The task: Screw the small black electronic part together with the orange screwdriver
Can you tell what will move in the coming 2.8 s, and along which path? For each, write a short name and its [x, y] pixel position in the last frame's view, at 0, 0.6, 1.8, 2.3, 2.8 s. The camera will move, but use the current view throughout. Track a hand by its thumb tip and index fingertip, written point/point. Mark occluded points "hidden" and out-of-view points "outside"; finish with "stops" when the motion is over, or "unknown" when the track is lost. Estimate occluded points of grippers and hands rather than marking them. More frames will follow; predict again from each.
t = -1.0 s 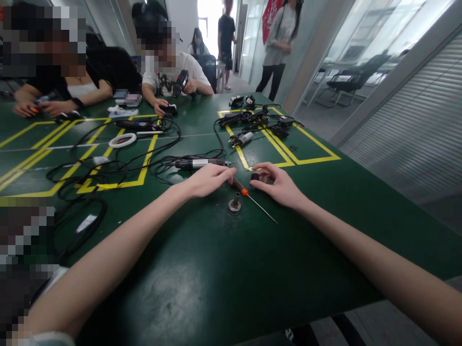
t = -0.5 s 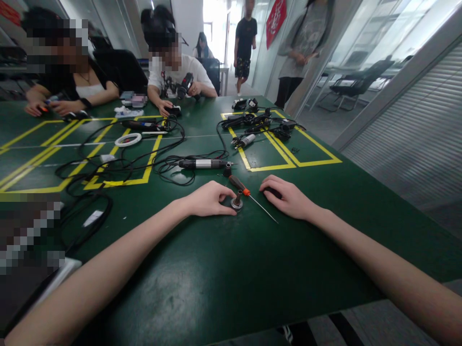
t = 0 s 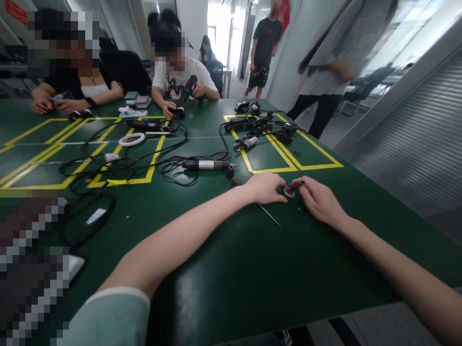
round metal-faced part with black stem: [290, 190] [311, 193] [339, 194] [355, 200] [371, 206]
small black plastic housing: [305, 198] [339, 201] [361, 199] [372, 208] [383, 218]
left hand: [286, 200]/[283, 191] [278, 184]/[268, 187] [212, 186]/[212, 193] [209, 184]/[213, 191] [207, 183]/[214, 188]
right hand: [297, 186]/[292, 191] [326, 201]/[325, 198] [334, 192]/[334, 192] unknown

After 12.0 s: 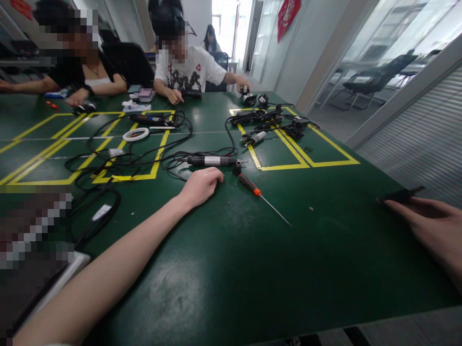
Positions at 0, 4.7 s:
right hand: [384, 207]/[409, 204] [369, 197]/[397, 197]

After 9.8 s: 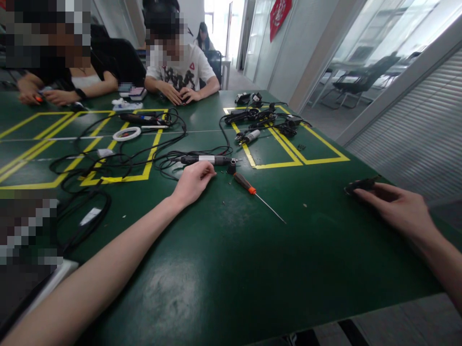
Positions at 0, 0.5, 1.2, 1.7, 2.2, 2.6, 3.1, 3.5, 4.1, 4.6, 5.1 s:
round metal-faced part with black stem: [357, 185] [348, 187] [329, 186] [290, 185] [211, 198] [210, 188] stops
left hand: [213, 174]/[213, 176] [208, 176]/[213, 175] [213, 173]/[211, 169] [211, 174]/[207, 168] [214, 181]/[207, 173] [207, 185]/[201, 181] [208, 188]/[201, 181] [207, 186]/[199, 184] [207, 186]/[197, 182] [206, 186]/[201, 184] [208, 184]/[204, 181]
right hand: [353, 193]/[358, 190] [345, 193]/[350, 188] [324, 193]/[324, 188] [286, 192]/[280, 185] [209, 210]/[206, 204] [206, 199]/[208, 198] [206, 198]/[208, 196] [206, 198]/[206, 194] [206, 198]/[204, 192] stops

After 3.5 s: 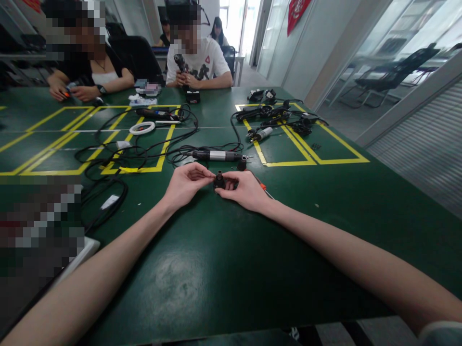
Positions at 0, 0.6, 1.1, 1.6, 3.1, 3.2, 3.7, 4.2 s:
left hand: [217, 180]/[209, 177] [217, 180]/[207, 176] [216, 180]/[212, 178] [218, 178]/[215, 175] [224, 183]/[219, 174] [224, 183]/[219, 174] [225, 188]/[222, 179] [226, 191]/[222, 177]
right hand: [215, 191]/[215, 188] [215, 191]/[214, 186] [214, 191]/[214, 184] [215, 190]/[213, 183] [217, 188]/[215, 185] [217, 188]/[214, 186] [229, 185]/[219, 175] [232, 181]/[222, 180]

